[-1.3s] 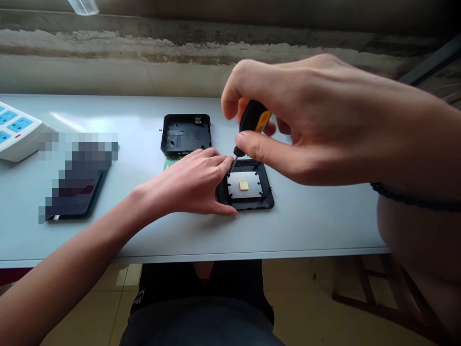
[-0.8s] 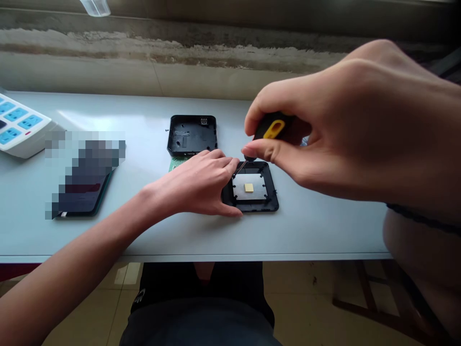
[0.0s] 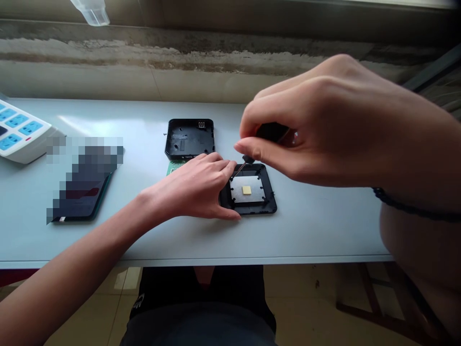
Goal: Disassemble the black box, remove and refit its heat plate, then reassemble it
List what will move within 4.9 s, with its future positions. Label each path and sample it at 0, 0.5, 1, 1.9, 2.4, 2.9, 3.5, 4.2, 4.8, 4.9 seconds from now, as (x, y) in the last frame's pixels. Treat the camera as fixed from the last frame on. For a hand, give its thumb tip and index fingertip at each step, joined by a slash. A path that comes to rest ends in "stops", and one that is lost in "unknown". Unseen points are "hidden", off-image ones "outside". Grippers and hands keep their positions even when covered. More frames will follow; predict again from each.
black and yellow screwdriver: (259, 143) (258, 144) (263, 142) (251, 142) (252, 141) (250, 139) (254, 140) (256, 142) (263, 140) (264, 140)
right hand: (248, 140)/(259, 152) (262, 159)/(263, 154) (243, 140)/(279, 144) (253, 146)/(248, 146) (244, 144)/(246, 141) (236, 140)/(245, 139) (250, 142)/(248, 142) (247, 149)/(257, 143) (238, 146)/(292, 139) (238, 142)/(297, 134)

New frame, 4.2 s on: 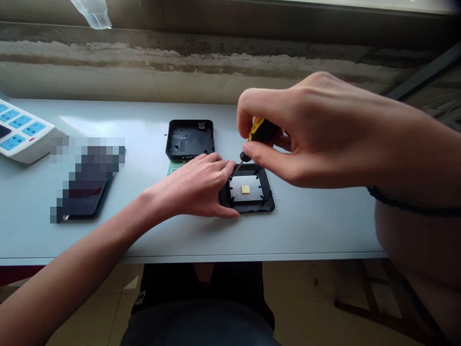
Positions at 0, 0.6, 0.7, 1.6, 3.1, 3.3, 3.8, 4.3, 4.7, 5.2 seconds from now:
black and yellow screwdriver: (254, 142) (261, 141) (262, 140) (307, 101) (313, 132) (303, 143) (300, 144) (302, 144) (302, 145) (299, 149)
small black screw: hidden hidden hidden (245, 157) hidden (239, 171) (237, 173) (236, 171) (235, 173) (234, 175)
left hand: (236, 212)/(226, 183) (236, 212)/(223, 187) (236, 212)/(222, 188) (246, 209)/(233, 173) (235, 167)/(236, 164) (236, 171)/(242, 170) (232, 176)/(237, 173) (232, 175)/(235, 173) (232, 177)/(236, 166) (232, 178)/(234, 168)
right hand: (246, 149)/(255, 143) (237, 146)/(288, 140) (237, 143)/(293, 135) (307, 82)/(317, 92) (321, 104)/(332, 126) (310, 122)/(319, 138) (305, 121)/(313, 140) (308, 120)/(320, 139) (308, 120)/(318, 139) (306, 128)/(312, 143)

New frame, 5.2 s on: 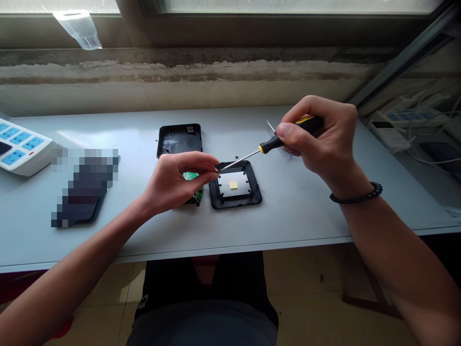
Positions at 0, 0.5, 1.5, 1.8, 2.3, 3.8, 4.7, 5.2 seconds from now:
black and yellow screwdriver: (272, 144) (271, 149) (271, 154) (267, 157) (267, 157) (260, 161) (251, 166) (254, 165)
small black screw: (218, 173) (219, 177) (230, 189) (229, 189) (229, 189) (216, 199) (210, 201) (211, 199)
left hand: (217, 175)/(218, 167) (215, 178)/(221, 174) (223, 192)/(232, 193) (223, 190)/(231, 194) (225, 187)/(233, 194) (212, 177)/(225, 179) (215, 185)/(224, 182) (220, 210)/(223, 182)
right hand: (273, 126)/(282, 138) (270, 153)/(279, 144) (260, 158)/(272, 142) (257, 161)/(270, 145) (257, 163)/(269, 148) (238, 169)/(257, 154) (242, 174)/(254, 165) (254, 164)/(257, 166)

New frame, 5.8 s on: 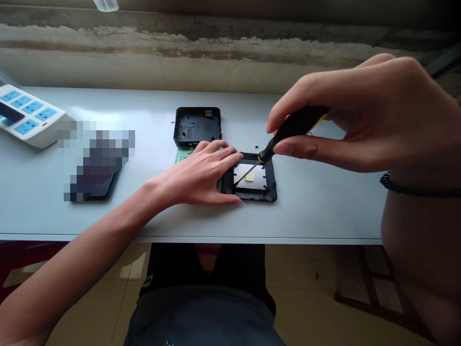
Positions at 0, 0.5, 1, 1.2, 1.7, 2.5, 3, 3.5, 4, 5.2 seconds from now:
right hand: (274, 144)/(276, 139) (269, 134)/(268, 135) (253, 141)/(278, 137) (252, 138)/(280, 139) (255, 126)/(276, 135) (269, 133)/(275, 144) (266, 137)/(296, 134) (265, 127)/(297, 142) (267, 116)/(288, 140) (278, 130)/(264, 131)

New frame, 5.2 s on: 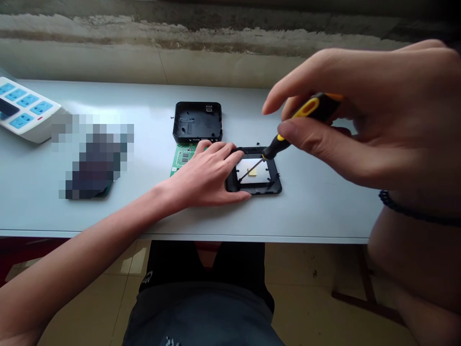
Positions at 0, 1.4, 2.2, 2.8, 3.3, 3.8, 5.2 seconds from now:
black and yellow screwdriver: (287, 134) (291, 133) (296, 143) (295, 140) (286, 146) (289, 145) hidden
right hand: (283, 123)/(267, 125) (272, 111)/(271, 123) (265, 142)/(304, 150) (284, 151)/(277, 149) unknown

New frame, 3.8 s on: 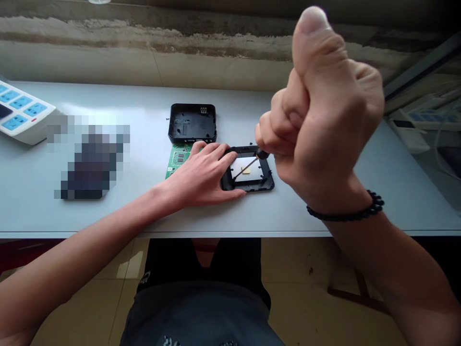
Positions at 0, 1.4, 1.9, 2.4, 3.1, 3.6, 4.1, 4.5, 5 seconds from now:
black and yellow screwdriver: (272, 144) hidden (279, 139) (278, 140) (275, 142) (276, 142) (277, 141) (274, 139) (272, 135)

